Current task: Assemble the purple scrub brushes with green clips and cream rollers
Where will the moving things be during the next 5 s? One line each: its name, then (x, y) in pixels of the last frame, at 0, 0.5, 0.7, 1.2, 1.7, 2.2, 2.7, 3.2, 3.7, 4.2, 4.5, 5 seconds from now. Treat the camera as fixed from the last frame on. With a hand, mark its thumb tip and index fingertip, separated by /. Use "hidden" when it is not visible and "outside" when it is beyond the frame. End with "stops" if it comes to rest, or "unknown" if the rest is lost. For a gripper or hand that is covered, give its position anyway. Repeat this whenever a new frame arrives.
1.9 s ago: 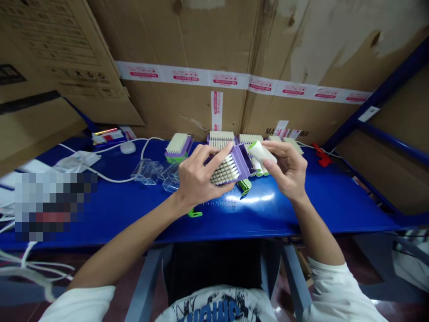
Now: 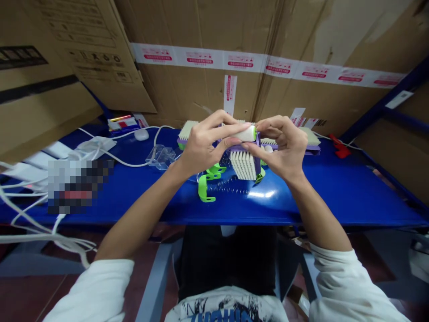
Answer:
purple scrub brush: (245, 160) (250, 168) (256, 166) (254, 169) (282, 148) (278, 151) (272, 158) (261, 164) (270, 152) (271, 145) (266, 138) (222, 95)
cream roller: (244, 133) (242, 136) (248, 142) (249, 143) (280, 113) (274, 117) (262, 128) (258, 133) (272, 121) (275, 114) (276, 108) hidden
clear plastic cover: hidden hidden hidden hidden (197, 156) (195, 151) (237, 113) (257, 122) (271, 114) (275, 110) (274, 104) (232, 72)
left hand: (241, 140)/(252, 126) (241, 144)/(257, 123) (244, 149)/(259, 131) (243, 147)/(258, 135) (170, 152)/(172, 140) (203, 155)/(197, 145) (238, 122)/(237, 102) (260, 124)/(261, 111) (266, 188)/(264, 116) (260, 182)/(265, 122) (252, 175)/(262, 125) (222, 129)/(220, 103)
right hand: (239, 151)/(254, 132) (242, 151)/(258, 136) (243, 158)/(259, 142) (247, 158)/(252, 123) (286, 115)/(294, 108) (279, 116)/(287, 107) (267, 125)/(274, 105) (259, 125)/(261, 108) (286, 117)/(277, 117) (287, 119)/(284, 115) (286, 119)/(280, 106) unknown

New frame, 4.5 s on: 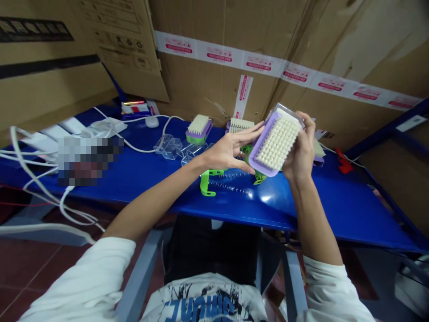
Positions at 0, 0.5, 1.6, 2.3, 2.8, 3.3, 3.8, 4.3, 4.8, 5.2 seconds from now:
purple scrub brush: (275, 143) (231, 87) (210, 124) (213, 131) stops
clear plastic cover: (287, 111) (252, 74) hidden hidden hidden hidden hidden hidden hidden hidden
purple scrub brush: (241, 127) (241, 127) (241, 127) (241, 127) (238, 129) (263, 80) (218, 105) (206, 99) (198, 95) (188, 90)
green clip with spring: (218, 159) (218, 159) (218, 159) (218, 159) (218, 159) (218, 159) (218, 159) (218, 159) (216, 159) (224, 133)
left hand: (256, 177)/(272, 129) (234, 128)/(235, 103) (199, 124)/(198, 121) (204, 126)/(201, 120) (204, 125)/(199, 119) (226, 117)/(219, 92) (225, 114)/(217, 96) (211, 102)/(211, 101) (205, 102)/(203, 103) (192, 91)/(199, 98)

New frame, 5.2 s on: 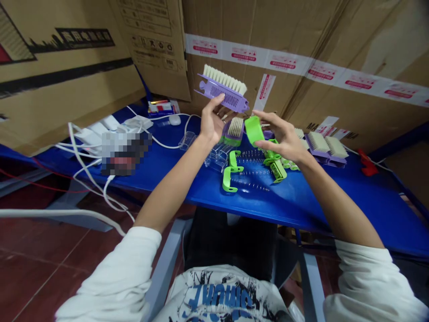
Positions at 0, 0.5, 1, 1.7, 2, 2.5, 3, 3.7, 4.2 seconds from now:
purple scrub brush: (223, 89) (241, 98) (268, 106) (271, 133) (270, 141) (270, 142) (280, 146) (275, 149) (242, 106)
green clip with spring: (254, 131) (322, 116) (357, 117) (295, 133) (296, 138) (287, 148) (295, 150) (252, 113) (217, 84)
left hand: (219, 90)/(224, 97) (237, 106)/(234, 106) (264, 130)/(250, 83) (266, 154)/(273, 118) (267, 156)/(275, 120) (262, 159)/(275, 131) (268, 162)/(283, 135) (265, 162)/(274, 132) (228, 101)/(230, 96)
right hand: (254, 146)/(251, 114) (327, 120)/(330, 107) (363, 123)/(369, 109) (283, 155)/(293, 124) (284, 158)/(292, 123) (266, 165)/(273, 129) (273, 166)/(278, 133) (259, 173)/(276, 119) (294, 162)/(293, 146)

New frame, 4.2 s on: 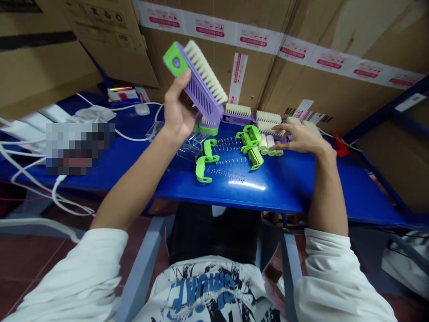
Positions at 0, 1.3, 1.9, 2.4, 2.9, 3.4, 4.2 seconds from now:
purple scrub brush: (200, 83) (236, 112) (235, 112) (236, 114) (238, 119) (239, 117) (254, 101)
green clip with spring: (176, 60) hidden hidden hidden hidden hidden (225, 133)
cream roller: (279, 148) (276, 107) (276, 109) (272, 116) (280, 116) (278, 116) (274, 119)
left hand: (190, 80)/(196, 76) (234, 129)/(215, 90) (238, 132)/(219, 92) (235, 131)/(224, 94) (228, 133)/(224, 100) (227, 134)/(223, 98) (234, 117)/(246, 122)
right hand: (272, 148)/(271, 132) (271, 119)/(282, 80) (279, 114)/(274, 82) (273, 117)/(275, 80) (277, 117)/(276, 93) (274, 116)/(273, 102) (253, 134)/(267, 101)

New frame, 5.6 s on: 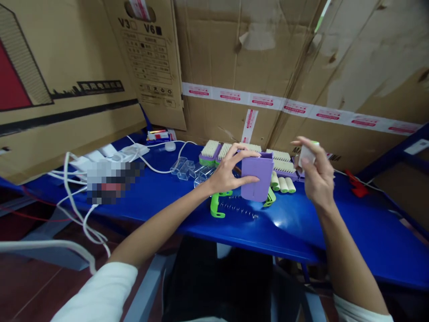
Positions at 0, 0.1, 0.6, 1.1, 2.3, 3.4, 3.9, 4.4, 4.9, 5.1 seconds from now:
purple scrub brush: (257, 176) (258, 177) (260, 177) (255, 172) (257, 172) (262, 190) (256, 195) stops
cream roller: (308, 156) (313, 155) (281, 152) (267, 147) (274, 148) (270, 172) (258, 177) stops
left hand: (261, 182)/(260, 158) (261, 182)/(261, 157) (262, 184)/(256, 153) (259, 176)/(255, 147) (262, 176)/(258, 149) (258, 186)/(264, 160) (260, 186)/(277, 170) (254, 183)/(272, 174) (255, 184)/(273, 176) (255, 182)/(269, 176)
right hand: (302, 159)/(307, 136) (301, 159)/(314, 134) (274, 159)/(276, 143) (262, 153)/(256, 146) (266, 153)/(260, 144) (263, 185)/(260, 165) (253, 193)/(265, 172) (255, 193)/(268, 184) (255, 192)/(270, 180) (255, 193)/(269, 179)

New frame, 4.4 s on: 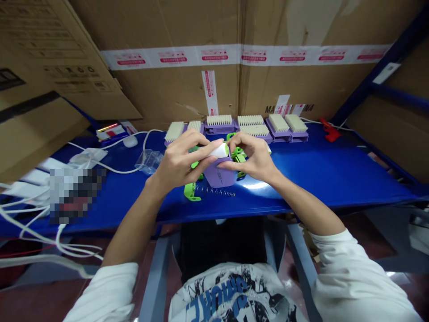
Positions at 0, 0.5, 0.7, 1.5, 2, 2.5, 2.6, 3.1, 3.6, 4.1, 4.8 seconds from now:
purple scrub brush: (219, 169) (221, 172) (222, 170) (214, 168) (214, 172) (213, 169) (214, 170) (216, 169) (214, 165) (197, 153) (170, 67)
green clip with spring: hidden hidden hidden hidden hidden hidden hidden hidden hidden (218, 167) (162, 48)
cream roller: (219, 150) (221, 151) (221, 151) (213, 148) (212, 151) (212, 148) (213, 148) (220, 147) (212, 149) (182, 123) hidden
clear plastic cover: (146, 162) (146, 162) (146, 162) (146, 162) (152, 161) (147, 126) (177, 127) (217, 143) (211, 145) (172, 122) (152, 124)
left hand: (215, 157)/(228, 142) (216, 158)/(232, 145) (215, 156)/(229, 146) (179, 119)/(181, 117) (151, 172)/(150, 143) (163, 149)/(156, 104) (188, 157)/(194, 106) (213, 168)/(235, 155) (213, 167)/(215, 142) (184, 139)/(180, 112) (164, 108)/(179, 115)
right hand: (216, 168)/(232, 154) (217, 167)/(233, 149) (217, 167)/(233, 149) (216, 165)/(216, 144) (216, 165)/(213, 153) (215, 167)/(215, 132) (215, 166)/(219, 124) (215, 165)/(223, 116) (216, 167)/(211, 136) (238, 148)/(242, 108) (168, 101)/(169, 47)

